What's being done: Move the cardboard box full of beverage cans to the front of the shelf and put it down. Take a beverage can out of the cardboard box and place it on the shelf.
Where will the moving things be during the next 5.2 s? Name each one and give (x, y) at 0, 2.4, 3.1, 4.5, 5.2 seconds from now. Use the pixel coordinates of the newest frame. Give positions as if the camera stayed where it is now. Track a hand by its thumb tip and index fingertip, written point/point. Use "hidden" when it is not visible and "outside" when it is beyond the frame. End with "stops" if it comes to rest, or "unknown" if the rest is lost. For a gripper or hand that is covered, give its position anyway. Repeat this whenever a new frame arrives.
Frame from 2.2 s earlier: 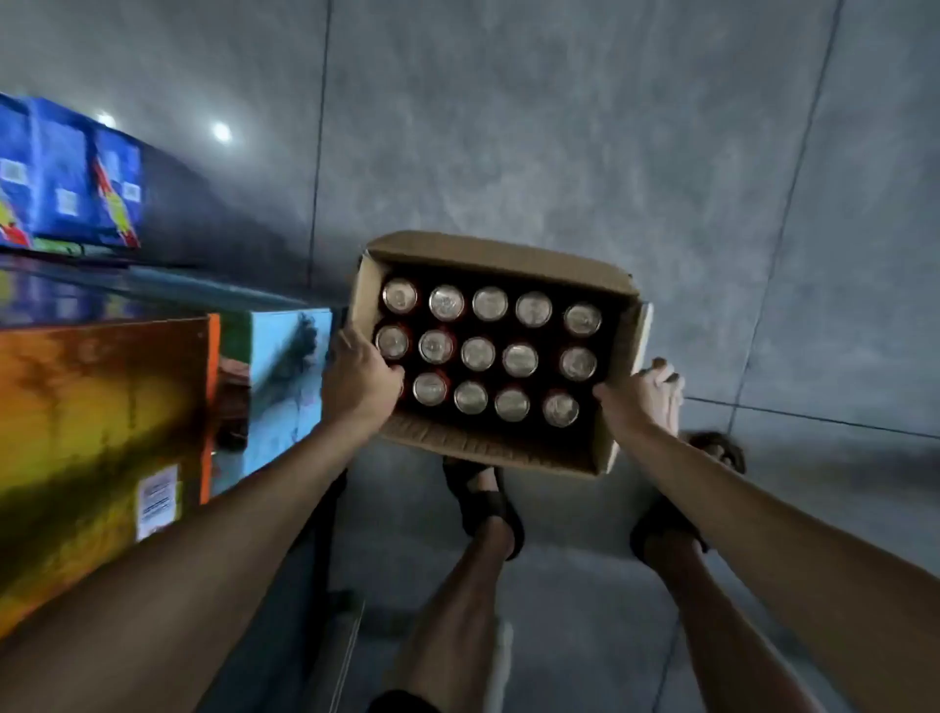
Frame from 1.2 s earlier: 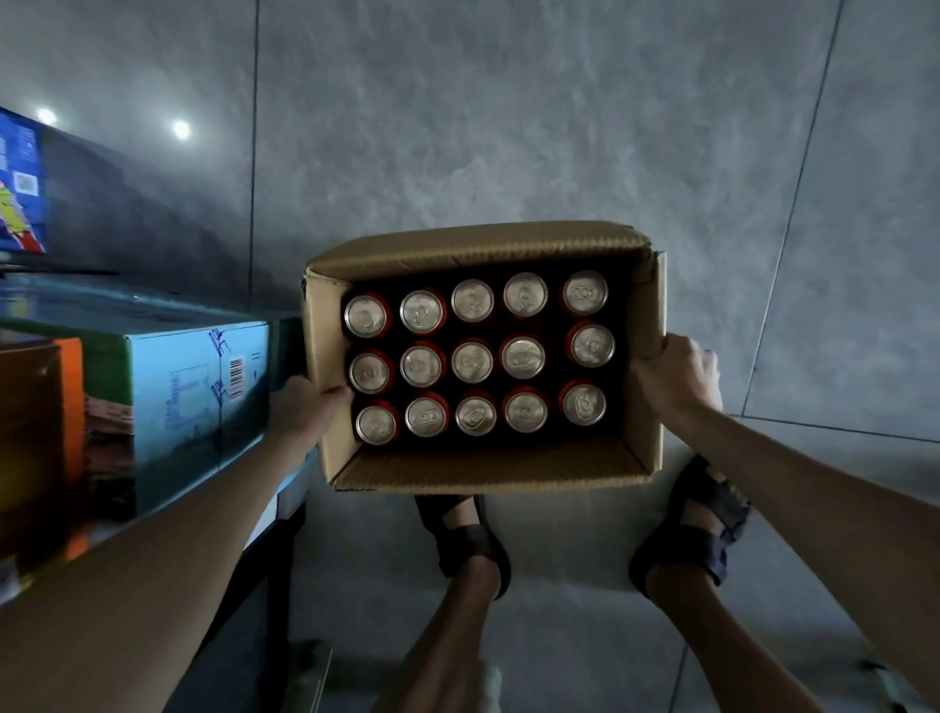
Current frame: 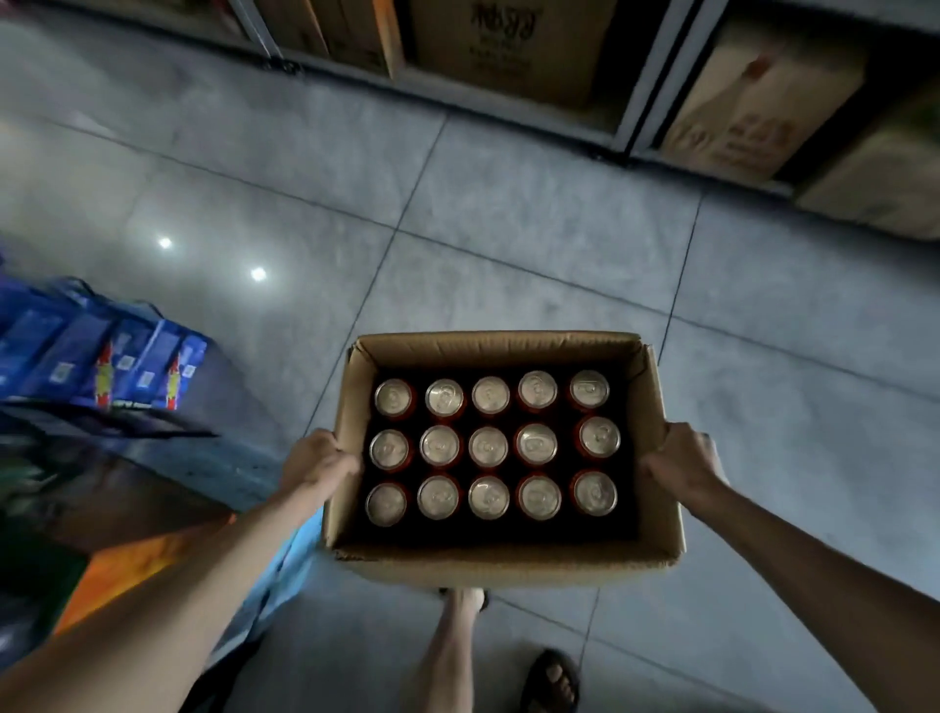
open cardboard box of cans: (499, 456) (363, 98) (349, 59) (343, 47) (343, 47)
red beverage can: (386, 503) (386, 503) (386, 503) (292, 34) outside
left hand: (357, 471)/(339, 466) (309, 111)/(298, 110) (290, 78)/(292, 81) (285, 62)/(298, 50) outside
right hand: (652, 464)/(648, 453) (426, 138)/(426, 132) (391, 107)/(415, 94) (284, 39)/(314, 59) outside

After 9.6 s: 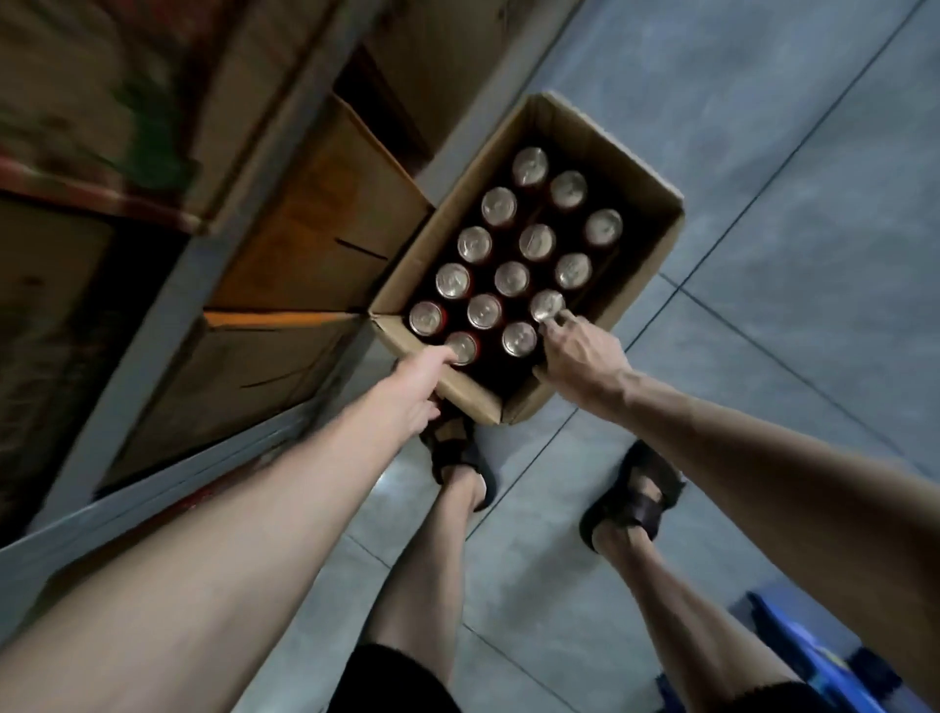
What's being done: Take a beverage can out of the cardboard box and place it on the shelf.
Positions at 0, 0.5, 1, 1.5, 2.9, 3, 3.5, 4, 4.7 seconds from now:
red beverage can: (519, 340) (516, 327) (549, 309) hidden hidden hidden hidden hidden hidden
left hand: (460, 358)/(444, 357) (468, 353)/(462, 350) (471, 382)/(469, 287) unknown
right hand: (543, 360)/(547, 332) (519, 344)/(515, 317) (554, 330)/(555, 288) unknown

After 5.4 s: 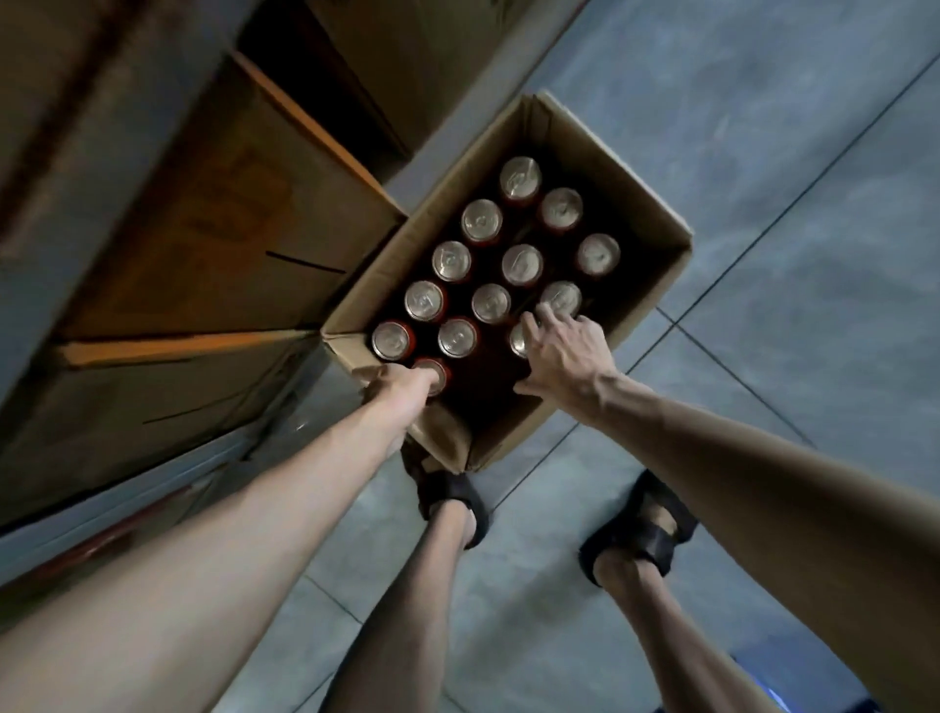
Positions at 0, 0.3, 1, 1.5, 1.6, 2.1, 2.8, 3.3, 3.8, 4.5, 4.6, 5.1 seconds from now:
red beverage can: (523, 340) (521, 330) (584, 321) hidden hidden hidden hidden hidden hidden hidden hidden hidden
left hand: (441, 379)/(408, 374) (442, 373)/(398, 376) (511, 413)/(482, 284) unknown
right hand: (513, 384)/(528, 317) (533, 357)/(527, 325) (580, 368)/(591, 298) unknown

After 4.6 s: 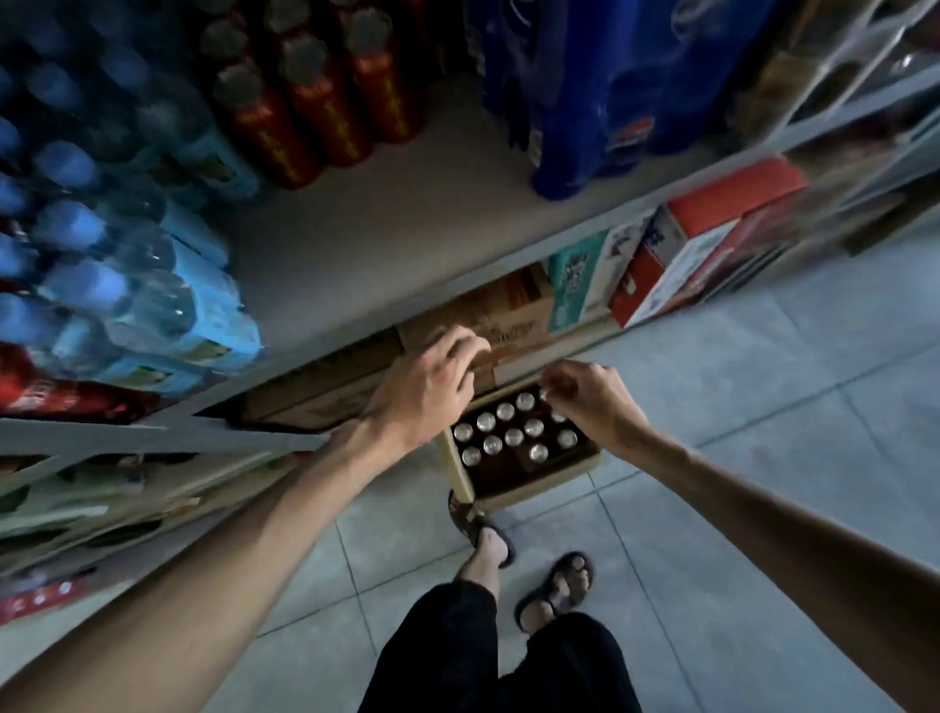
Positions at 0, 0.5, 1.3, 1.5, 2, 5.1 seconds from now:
red beverage can: (492, 444) (492, 444) (492, 441) (493, 448) (554, 429) (450, 73)
left hand: (467, 373)/(480, 347) (481, 460)/(470, 447) (461, 460)/(443, 434) (464, 460)/(445, 435) (552, 459)/(543, 428) (385, 308)/(355, 218)
right hand: (554, 398)/(543, 392) (543, 453)/(534, 441) (492, 444)/(485, 441) (497, 454)/(491, 438) (572, 422)/(569, 404) (450, 94)/(469, 87)

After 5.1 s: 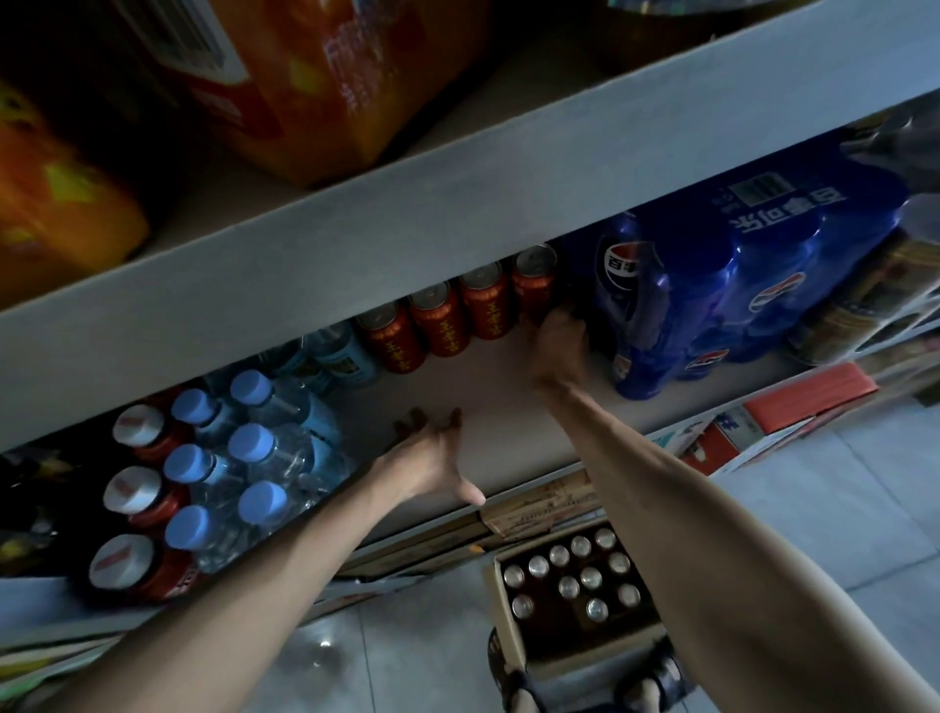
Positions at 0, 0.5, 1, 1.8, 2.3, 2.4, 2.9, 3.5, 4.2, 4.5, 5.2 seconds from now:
red beverage can: (568, 587) (568, 587) (568, 587) (568, 587) (568, 587) (568, 587) (560, 592) (629, 610) (572, 545) (478, 474) (404, 381)
left hand: (482, 500)/(455, 408) (482, 497)/(452, 404) (482, 500)/(451, 406) (587, 646)/(579, 628) (528, 605)/(517, 600) (527, 602)/(518, 597) (525, 608)/(504, 590) (619, 645)/(610, 615) (579, 637)/(564, 555) (499, 547)/(485, 480) (462, 503)/(411, 443)

